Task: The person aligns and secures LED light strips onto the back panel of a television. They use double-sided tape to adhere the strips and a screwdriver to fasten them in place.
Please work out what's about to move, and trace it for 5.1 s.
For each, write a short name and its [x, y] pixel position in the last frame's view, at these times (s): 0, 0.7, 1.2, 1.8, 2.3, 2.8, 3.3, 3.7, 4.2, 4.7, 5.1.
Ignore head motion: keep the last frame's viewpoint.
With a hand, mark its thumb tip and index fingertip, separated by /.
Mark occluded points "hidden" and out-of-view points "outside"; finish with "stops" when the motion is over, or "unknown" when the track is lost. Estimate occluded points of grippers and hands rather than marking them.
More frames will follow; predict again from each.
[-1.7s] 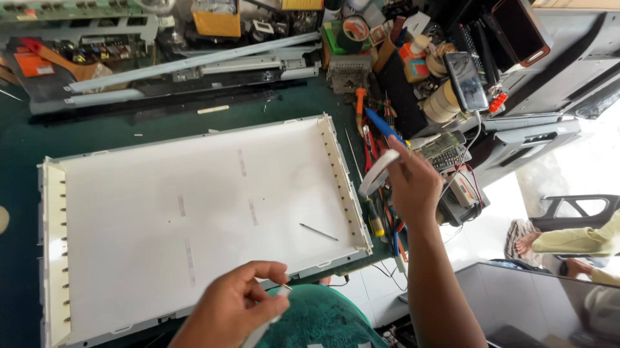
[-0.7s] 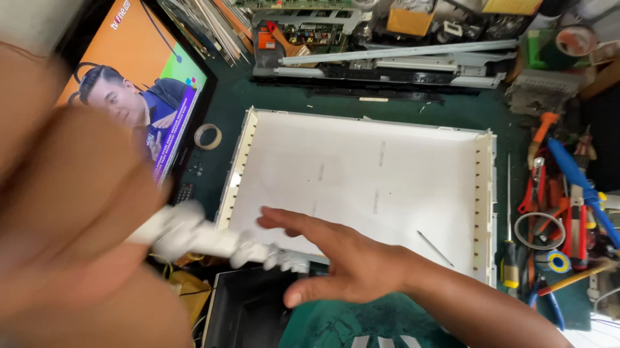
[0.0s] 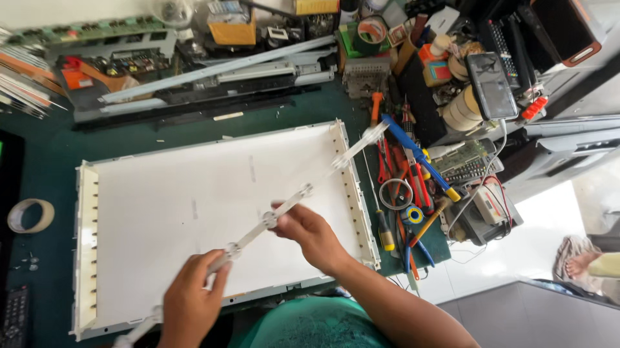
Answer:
white LED strip with round lenses: [254, 234] [205, 244] [227, 228] [222, 226] [212, 225] [224, 222] stops
left hand: [226, 270]/[221, 256] [171, 259]/[179, 247] [186, 238]/[193, 230] [171, 241]/[167, 231] [89, 265]/[76, 251] [109, 253]/[110, 245] [103, 252]/[106, 247] [105, 249]/[108, 244] [111, 248]/[105, 239] [108, 248]/[102, 243] [113, 254]/[106, 248]
right hand: [284, 222]/[276, 211] [288, 234]/[284, 221] [299, 227]/[296, 215] [294, 217]/[292, 208] [290, 215]/[288, 209] [294, 214]/[292, 206] [328, 222]/[334, 208] [325, 218]/[335, 199] [324, 217]/[336, 200] [321, 219]/[334, 200] [340, 211]/[346, 197]

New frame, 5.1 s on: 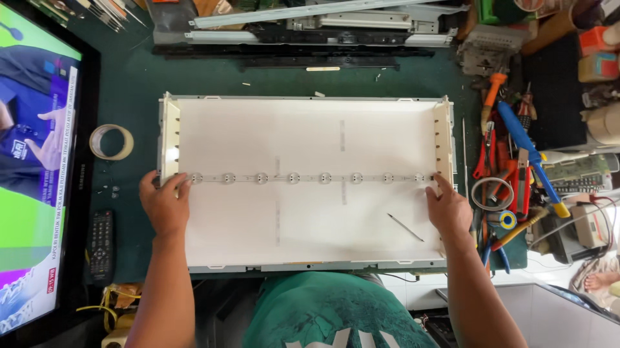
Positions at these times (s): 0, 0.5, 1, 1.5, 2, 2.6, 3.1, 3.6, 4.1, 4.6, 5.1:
white LED strip with round lenses: [309, 178] [307, 179] [305, 180] [304, 179] [302, 178] [302, 180] [303, 179] [295, 180] [301, 177] [308, 176] [301, 176]
thin grey pen-like tool: [406, 227] [406, 227] [406, 227] [406, 227] [406, 227] [406, 227] [406, 227] [393, 225] [400, 223] [400, 228] [393, 228]
left hand: [187, 185]/[183, 179] [185, 187]/[182, 182] [184, 190]/[174, 184] [182, 190]/[178, 181] [173, 191]/[173, 181] [173, 184]/[169, 180] [174, 183]/[169, 178] [283, 223]/[275, 207] [270, 206]/[252, 183] [264, 201]/[246, 175] [255, 205]/[238, 178]
right hand: [428, 190]/[435, 176] [426, 191]/[433, 177] [425, 194]/[433, 181] [423, 193]/[429, 183] [416, 205]/[422, 190] [419, 203]/[430, 180] [419, 203]/[430, 180] [397, 230]/[399, 223] [404, 227]/[405, 226] [407, 232]/[407, 229] [397, 228]/[398, 227]

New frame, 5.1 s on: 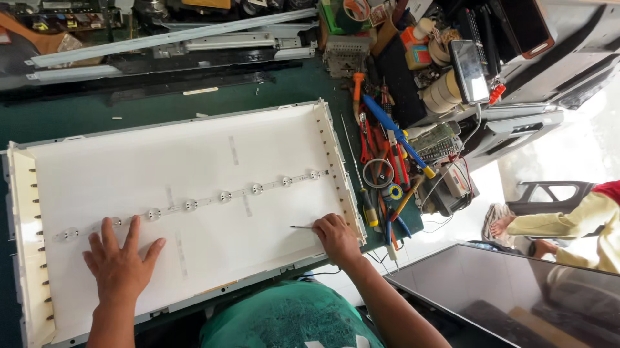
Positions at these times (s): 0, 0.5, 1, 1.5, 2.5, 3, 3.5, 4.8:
thin grey pen-like tool: [308, 228] [336, 213] [329, 194] [324, 177] [341, 180] [351, 182] [332, 184] [337, 182]
left hand: [161, 243]/[135, 219] [200, 236]/[176, 214] [190, 233]/[155, 215] [190, 229]/[158, 212] [194, 229]/[166, 209] [186, 230]/[155, 213] [179, 234]/[148, 216] [185, 231]/[154, 214]
right hand: [313, 228]/[315, 227] [336, 211]/[335, 201] [321, 183]/[320, 174] [321, 183]/[317, 179] [333, 179]/[337, 168] [354, 189]/[351, 183] [326, 178]/[326, 174] [329, 176]/[332, 173]

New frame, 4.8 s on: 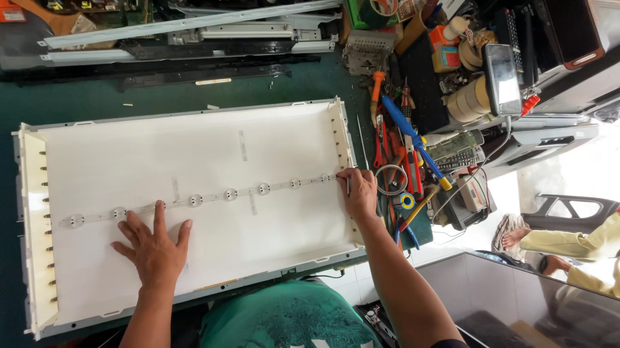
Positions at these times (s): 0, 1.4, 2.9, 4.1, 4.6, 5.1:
white LED strip with round lenses: [213, 197] [224, 194] [225, 196] [236, 236] hidden hidden
thin grey pen-like tool: [348, 186] [356, 194] [392, 207] [394, 201] hidden hidden
red utility knife: [413, 169] [413, 169] [413, 169] [413, 169] [419, 164] [443, 188]
left hand: [187, 224]/[158, 205] [330, 223]/[320, 186] [324, 213]/[321, 190] [326, 240]/[340, 221] [114, 313]/[122, 309] unknown
right hand: [340, 179]/[343, 175] [352, 191]/[352, 188] [383, 199]/[381, 195] [393, 213]/[387, 206] [412, 171]/[424, 161] [432, 194]/[440, 188]

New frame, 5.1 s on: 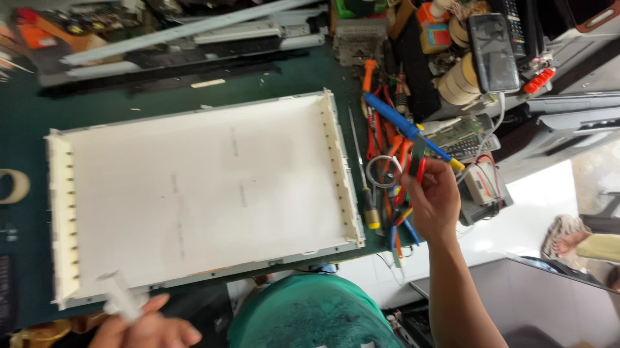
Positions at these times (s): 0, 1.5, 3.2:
red utility knife: [415, 169] outside outside
right hand: [406, 176]/[414, 170] outside outside

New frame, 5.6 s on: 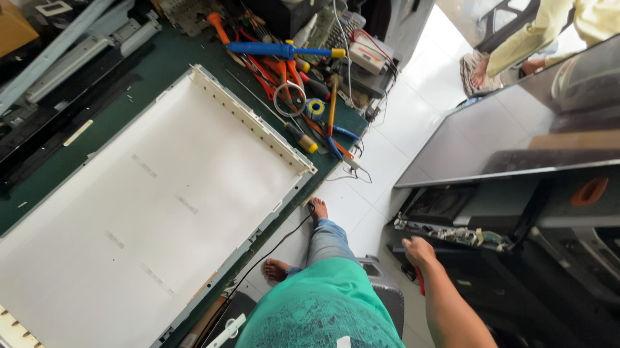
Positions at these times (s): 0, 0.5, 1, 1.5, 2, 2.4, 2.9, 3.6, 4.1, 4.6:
white LED strip with round lenses: hidden hidden outside outside [291, 177] [363, 137] [403, 124] [421, 120] [402, 128] [409, 128]
red utility knife: [419, 276] [314, 77] stops
TV back panel with white reflector lining: [145, 217] [145, 217] [145, 217] [145, 217] [145, 217] [153, 230] [123, 240] [13, 156] outside outside
right hand: [404, 240]/[410, 239] [310, 76]/[309, 73] [266, 196]/[245, 181] [272, 271]/[249, 261] [327, 195]/[317, 191] [371, 168]/[360, 159] [395, 155]/[385, 147] [410, 143]/[402, 137] [401, 131]/[391, 120] [407, 132]/[398, 127]

